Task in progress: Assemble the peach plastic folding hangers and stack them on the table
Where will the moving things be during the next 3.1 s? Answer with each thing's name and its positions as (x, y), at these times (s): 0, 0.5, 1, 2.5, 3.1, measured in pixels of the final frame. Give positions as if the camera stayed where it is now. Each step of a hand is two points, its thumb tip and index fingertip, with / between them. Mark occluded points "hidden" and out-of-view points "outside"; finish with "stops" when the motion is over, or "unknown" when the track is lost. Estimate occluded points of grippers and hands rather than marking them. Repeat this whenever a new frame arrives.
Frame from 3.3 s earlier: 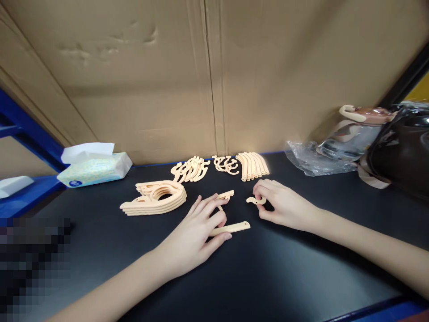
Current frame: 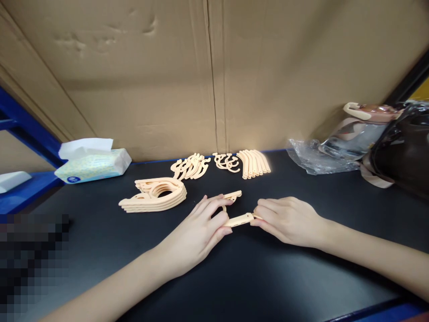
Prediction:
peach plastic hanger body: (225, 214) (225, 215) (225, 216) (213, 222) (212, 224)
peach plastic hanger arm: (263, 217) (262, 220) (262, 222) (243, 215) (239, 222)
left hand: (227, 229)/(227, 233) (228, 231)/(229, 233) (229, 232)/(228, 235) (235, 249)/(226, 204) (236, 257)/(225, 204)
right hand: (255, 220)/(262, 220) (254, 221)/(263, 221) (255, 222)/(263, 221) (260, 227)/(254, 236) (252, 256)/(258, 248)

